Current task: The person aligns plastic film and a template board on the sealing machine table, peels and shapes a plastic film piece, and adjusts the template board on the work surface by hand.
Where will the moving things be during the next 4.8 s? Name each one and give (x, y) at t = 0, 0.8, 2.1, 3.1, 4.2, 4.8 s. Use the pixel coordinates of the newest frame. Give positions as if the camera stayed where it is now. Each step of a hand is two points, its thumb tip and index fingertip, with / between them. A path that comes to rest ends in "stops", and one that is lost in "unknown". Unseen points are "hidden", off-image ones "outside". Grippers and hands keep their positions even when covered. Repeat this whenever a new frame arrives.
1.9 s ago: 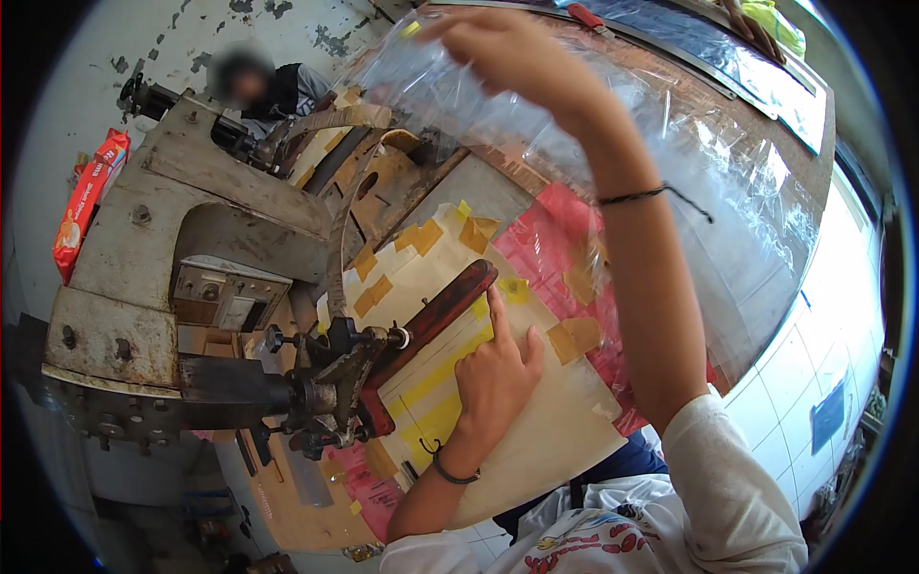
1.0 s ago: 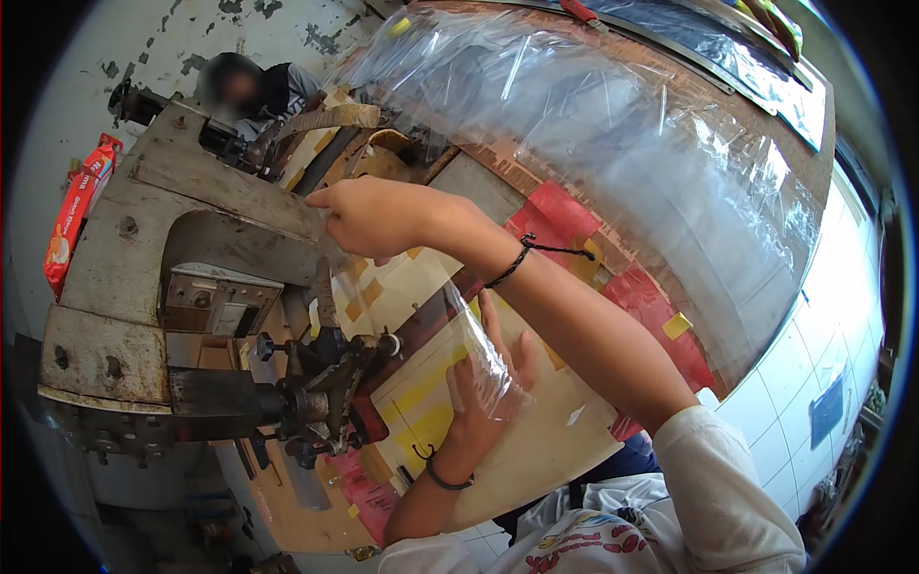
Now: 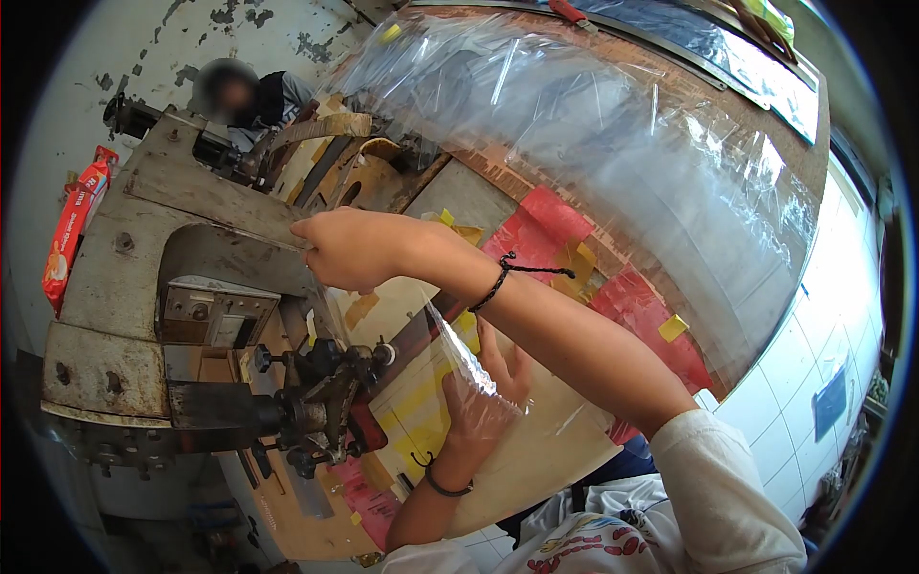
clear plastic film sheet: (411, 344) (409, 343) (406, 345) (409, 341) (484, 291) (520, 280)
left hand: (520, 347)/(483, 313) (521, 347)/(481, 313) (517, 357)/(491, 352) (520, 363)/(493, 353) (521, 345)/(481, 299) (523, 348)/(486, 300)
right hand: (320, 256)/(309, 238) (313, 262)/(311, 248) (314, 267)/(308, 245) (304, 270)/(313, 254) (355, 255)/(367, 259) (397, 208)/(417, 215)

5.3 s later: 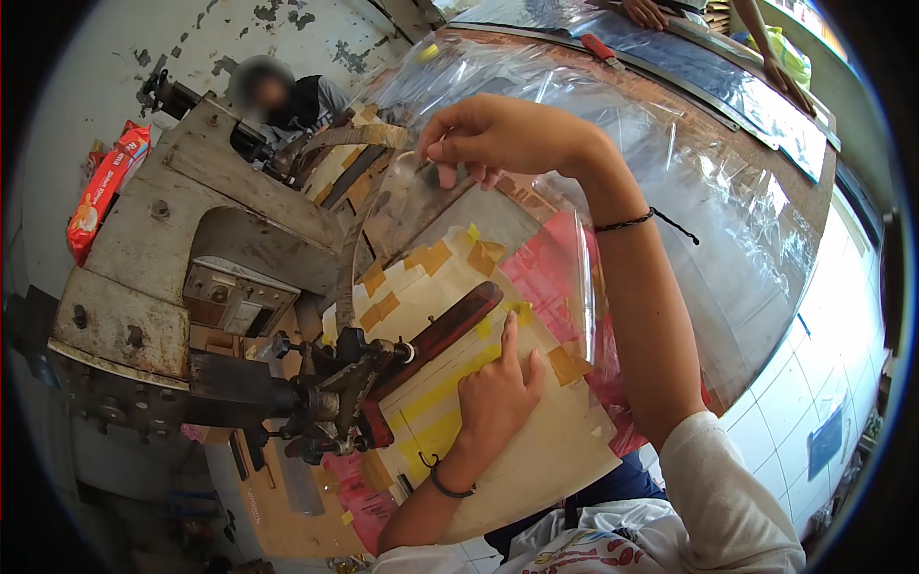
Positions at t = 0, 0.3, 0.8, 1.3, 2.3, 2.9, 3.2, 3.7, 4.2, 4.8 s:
clear plastic film sheet: (505, 251) (501, 250) (525, 271) (521, 268) (533, 225) (530, 236) (531, 231) (528, 224) (505, 268) (460, 303)
left hand: (537, 362)/(508, 313) (536, 356)/(509, 314) (535, 355)/(510, 314) (536, 357)/(512, 316) (535, 356)/(512, 317) (536, 358)/(515, 318) (536, 359)/(515, 319) (536, 357)/(514, 318) (420, 336)/(399, 283) (313, 213)/(334, 227)
right hand: (431, 154)/(425, 164) (441, 161)/(430, 165) (446, 194)/(441, 201) (440, 179)/(430, 186) (458, 84)/(467, 101) (458, 84)/(458, 96) (462, 74)/(456, 88) (464, 62)/(449, 72) (460, 67)/(437, 67) (380, 166)/(364, 149)

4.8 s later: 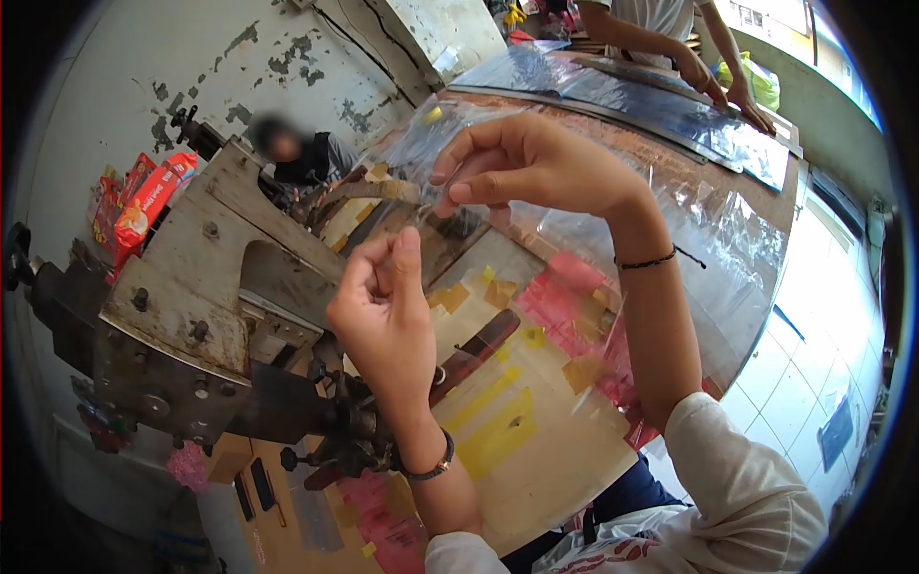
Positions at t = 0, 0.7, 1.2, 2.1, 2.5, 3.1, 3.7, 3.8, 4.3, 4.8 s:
clear plastic film sheet: (510, 294) (505, 286) (510, 290) (512, 290) (508, 285) (500, 300) (486, 315) (484, 319) (490, 317) (494, 321)
left hand: (405, 228)/(411, 244) (387, 232)/(402, 232) (401, 229)/(420, 231) (411, 226)/(431, 231) (410, 226)/(425, 225) (364, 230)/(383, 227) (341, 238)/(352, 244) (340, 238)/(349, 242) (361, 239)/(369, 237) (402, 240)/(410, 250)
right hand: (458, 198)/(439, 188) (467, 172)/(463, 179) (471, 176)/(460, 173) (474, 168)/(468, 169) (480, 147)/(471, 148) (473, 170)/(469, 174) (455, 203)/(448, 199) (456, 205)/(451, 202) (456, 212)/(458, 211) (482, 223)/(487, 230)

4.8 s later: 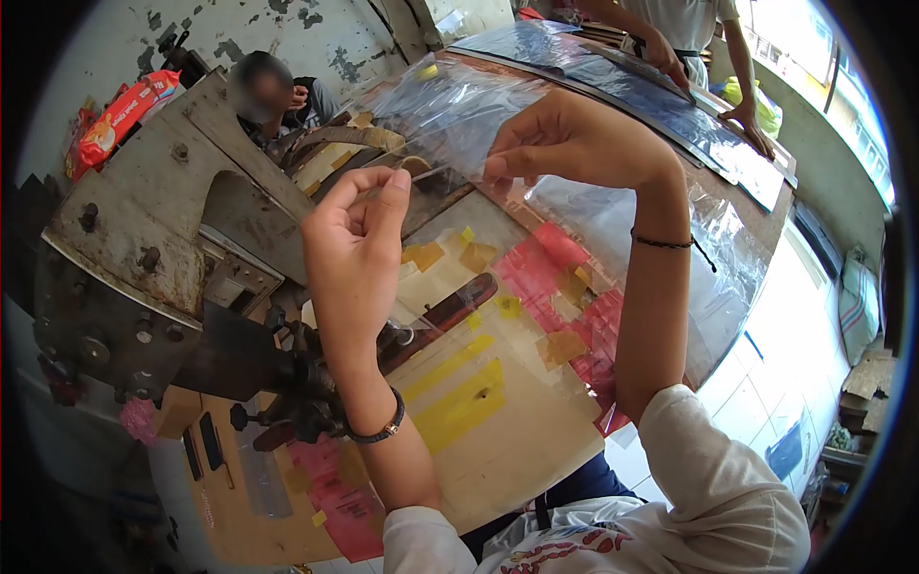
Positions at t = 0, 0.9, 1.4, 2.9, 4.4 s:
clear plastic film sheet: (488, 280) (496, 283) (479, 301) (431, 386) (348, 423)
left hand: (399, 175)/(404, 189) (403, 192)/(411, 205) (367, 211)/(361, 202) outside/(244, 547) outside
right hand: (492, 170)/(491, 181) (496, 165)/(489, 160) (499, 157)/(486, 154) (484, 180)/(474, 173) (508, 128)/(507, 142)

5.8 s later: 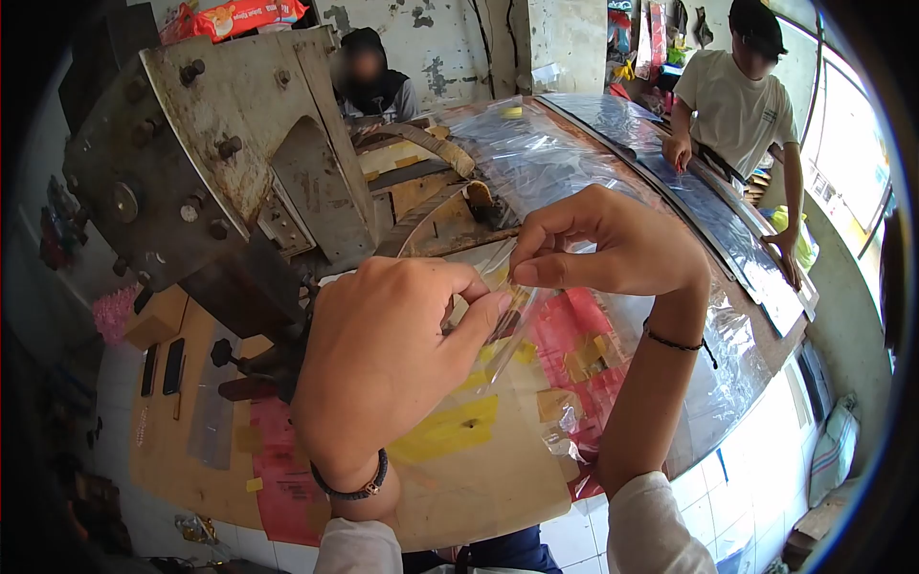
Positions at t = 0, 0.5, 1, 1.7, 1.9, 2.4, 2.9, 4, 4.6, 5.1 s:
clear plastic film sheet: (517, 337) (512, 336) (514, 338) (432, 398) (426, 401) (418, 401) (480, 383) (500, 355) (520, 315) (521, 340)
left hand: (497, 304)/(470, 310) (464, 308)/(440, 303) (474, 309)/(448, 315) outside/(165, 522) outside/(146, 527) unknown
right hand: (524, 279)/(515, 272) (542, 271)/(546, 279) (554, 271)/(547, 274) (551, 272)/(546, 275) (549, 270)/(545, 273) (551, 271)/(546, 274) (558, 269)/(554, 272) (520, 303)/(507, 288) (531, 251)/(507, 239) (519, 284)/(506, 276)

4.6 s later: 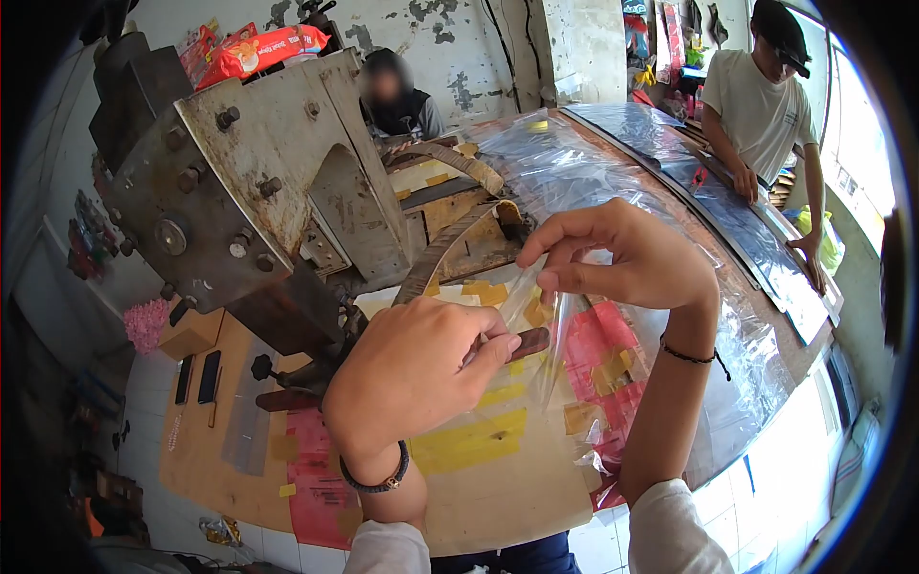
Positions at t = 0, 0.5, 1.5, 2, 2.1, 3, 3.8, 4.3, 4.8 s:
clear plastic film sheet: (543, 337) (543, 359) (540, 364) (527, 365) (526, 366) (472, 429) (487, 466) (299, 490) outside
left hand: (508, 346)/(489, 346) (513, 346)/(490, 350) (522, 400)/(493, 391) (503, 408)/(486, 400) (500, 405)/(483, 397) (336, 402)/(360, 414) (346, 245)/(392, 330) (84, 444)/(123, 467) unknown
right hand: (552, 278)/(530, 267) (541, 309)/(530, 301) (548, 325)/(545, 320) (540, 327)/(534, 322) (539, 322)/(533, 317) (526, 414)/(508, 392) (594, 565)/(589, 573) (519, 573)/(520, 565) (564, 539)/(549, 544)

